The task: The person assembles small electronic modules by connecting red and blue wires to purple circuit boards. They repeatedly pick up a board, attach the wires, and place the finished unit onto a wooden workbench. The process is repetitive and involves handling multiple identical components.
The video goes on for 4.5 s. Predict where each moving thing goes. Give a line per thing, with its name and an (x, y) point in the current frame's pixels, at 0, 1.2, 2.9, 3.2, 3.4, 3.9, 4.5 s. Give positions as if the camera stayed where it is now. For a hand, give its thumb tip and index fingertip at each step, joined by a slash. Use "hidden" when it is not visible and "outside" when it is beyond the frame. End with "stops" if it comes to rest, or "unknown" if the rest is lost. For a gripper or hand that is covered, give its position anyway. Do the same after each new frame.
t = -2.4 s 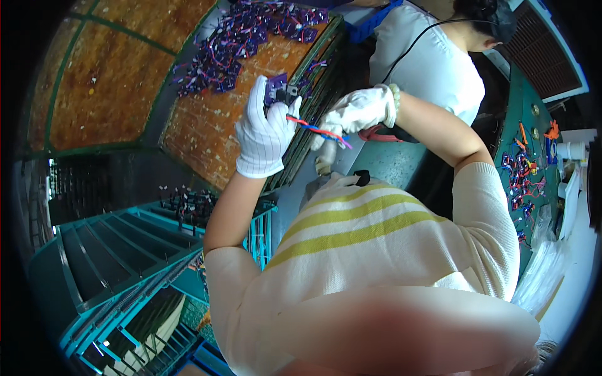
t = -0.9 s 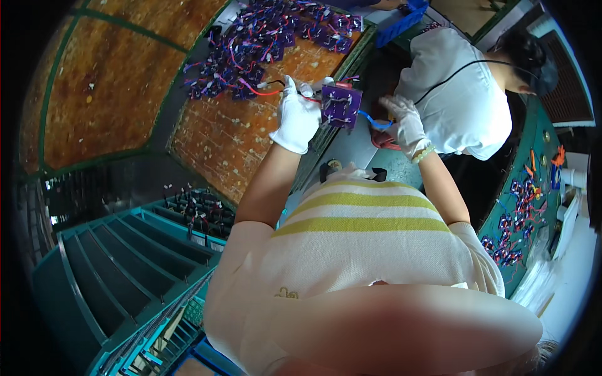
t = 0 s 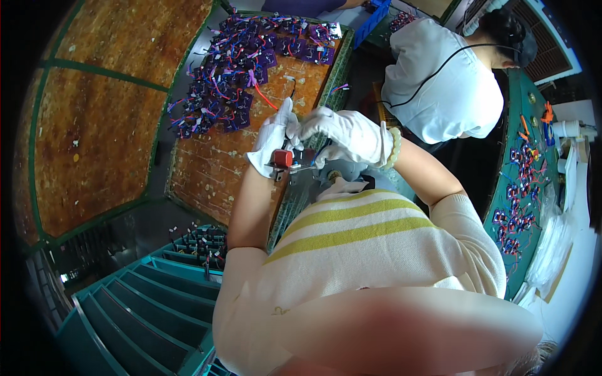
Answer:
purple circuit board with red and blue wires: (285, 162) (309, 63) (286, 52) (248, 54) (236, 59) (226, 50) (237, 64)
left hand: (284, 99)/(290, 129) (275, 54)/(291, 54) (287, 58)/(283, 58) (249, 56)/(245, 59) (224, 57)/(233, 59) (221, 49)/(230, 53) (243, 68)/(234, 65)
right hand: (325, 153)/(302, 135) (312, 45)/(310, 49) (297, 30)/(295, 35) (335, 12)/(335, 9) (343, 23)/(345, 23) (339, 38)/(340, 40) (318, 20)/(312, 20)

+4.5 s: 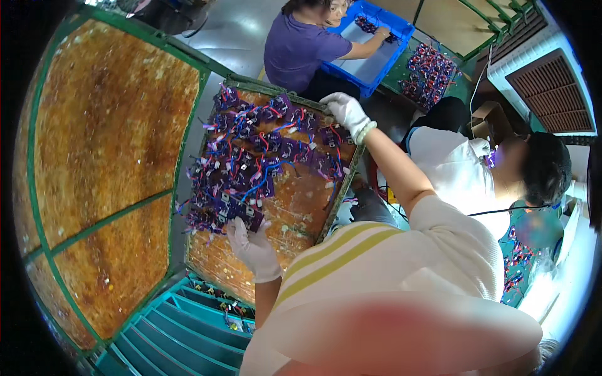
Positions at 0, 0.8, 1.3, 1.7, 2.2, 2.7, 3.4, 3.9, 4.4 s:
purple circuit board with red and blue wires: (243, 216) (271, 189) (273, 233) (288, 288) (320, 301) (418, 311) (493, 301) (524, 283) hidden
left hand: (250, 224)/(239, 215) (274, 202)/(266, 195) (277, 244)/(268, 235) (289, 295)/(283, 282) (308, 315)/(308, 300) (405, 320)/(408, 307) (486, 295)/(491, 298) (444, 275)/(448, 275) (416, 283)/(426, 284)
right hand: (331, 105)/(323, 102) (343, 67)/(344, 69) (297, 252)/(295, 221) (295, 290)/(297, 275) (337, 292)/(328, 288) (442, 307)/(447, 296) (479, 324)/(478, 319) (523, 293)/(524, 290) (518, 279)/(519, 278)

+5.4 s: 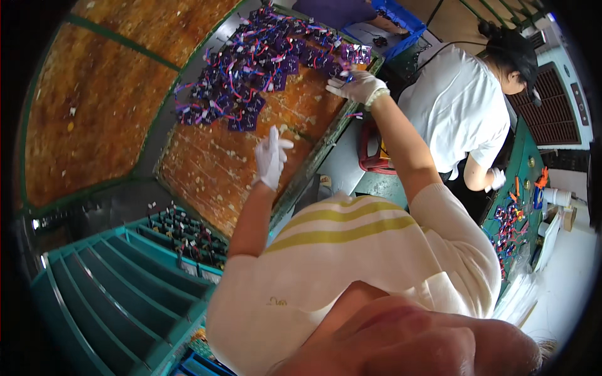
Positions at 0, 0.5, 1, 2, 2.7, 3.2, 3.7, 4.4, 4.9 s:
purple circuit board with red and blue wires: (336, 69) (295, 112) (347, 196) (420, 232) (432, 249) (425, 236) (423, 245) (434, 225) (425, 243)
left hand: (273, 130)/(286, 145) (249, 118)/(279, 120) (344, 148)/(365, 160) (401, 210)/(415, 196) (423, 207)/(420, 198) (394, 190)/(404, 182) (365, 203)/(410, 200) (399, 195)/(409, 191) (398, 189)/(403, 200)
right hand: (352, 76)/(342, 75) (327, 120)/(318, 121) (378, 183)/(364, 168) (438, 222)/(432, 215) (455, 198)/(465, 173) (432, 217)/(429, 191) (459, 202)/(457, 198) (479, 187)/(473, 193) (462, 178)/(461, 186)

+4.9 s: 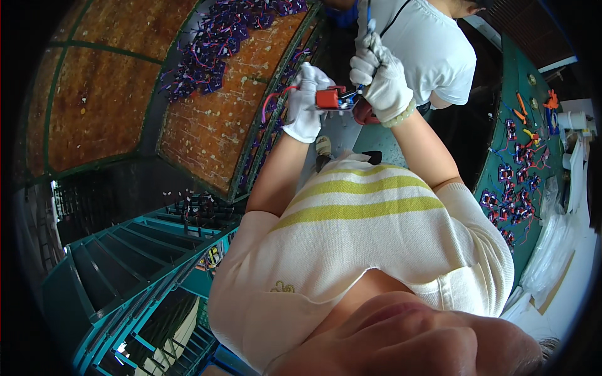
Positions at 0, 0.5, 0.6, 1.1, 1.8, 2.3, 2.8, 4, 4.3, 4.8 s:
purple circuit board with red and blue wires: (336, 100) (311, 76) (313, 77) (332, 91) (336, 86) (339, 88) (342, 82) (452, 101) (505, 158) (516, 135)
left hand: (305, 69)/(319, 80) (311, 75)/(314, 64) (323, 81)/(328, 72) (335, 85)/(342, 81) (326, 85)/(304, 75) (306, 74)/(321, 76) (330, 92)/(329, 78) (433, 84)/(447, 103) (413, 98)/(419, 117) (374, 111)/(390, 118)
right hand: (374, 39)/(373, 44) (360, 51)/(361, 50) (357, 55)/(365, 53) (348, 76)/(341, 66) (356, 71)/(353, 71) (360, 70)/(351, 68) (364, 63)/(354, 67) (460, 148)/(462, 149) (521, 159)/(519, 162) (522, 143)/(522, 147)

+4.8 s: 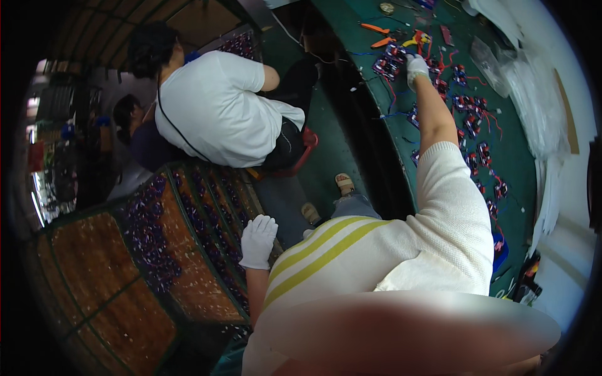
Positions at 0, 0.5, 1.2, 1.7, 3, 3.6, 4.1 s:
purple circuit board with red and blue wires: hidden hidden (181, 253) (194, 266) (234, 319) (209, 306) (217, 302)
left hand: (248, 223)/(261, 217) (241, 239)/(250, 233) (173, 257)/(177, 261) (185, 276)/(183, 277) (239, 327)/(213, 329) (192, 323)/(198, 313) (202, 321)/(206, 311)
right hand: (409, 54)/(414, 56) (395, 46)/(413, 48) (242, 210)/(241, 203) (180, 269)/(187, 264) (250, 329)/(269, 334) (204, 304)/(192, 312) (204, 311)/(204, 307)

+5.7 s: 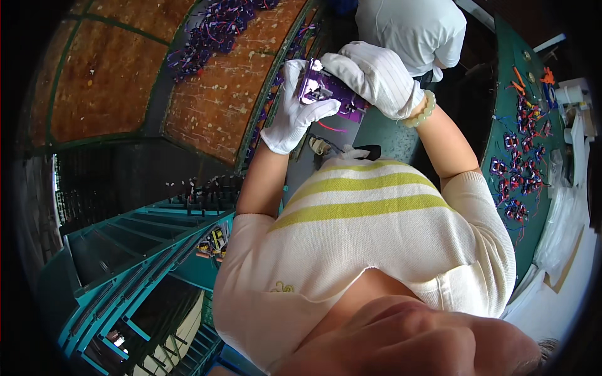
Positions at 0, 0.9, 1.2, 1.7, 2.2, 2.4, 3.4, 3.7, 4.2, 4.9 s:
purple circuit board with red and blue wires: (334, 92) (329, 102) (326, 110) (323, 78) (337, 88) (354, 84) (436, 78) (464, 109) (514, 112) hidden
left hand: (338, 104)/(315, 70) (318, 111)/(321, 68) (309, 119)/(321, 64) (306, 63)/(302, 63) (303, 66)/(320, 76) (319, 71)/(332, 72) (421, 75)/(428, 77) (448, 106)/(448, 111) (357, 120)/(359, 116) (246, 113)/(250, 110)
right hand: (337, 70)/(326, 62) (342, 85)/(332, 81) (341, 85)/(330, 93) (338, 75)/(337, 71) (360, 73)/(347, 69) (380, 70)/(365, 67) (462, 145)/(449, 145) (463, 173)/(456, 168) (521, 117)/(519, 114) (492, 104)/(501, 106)

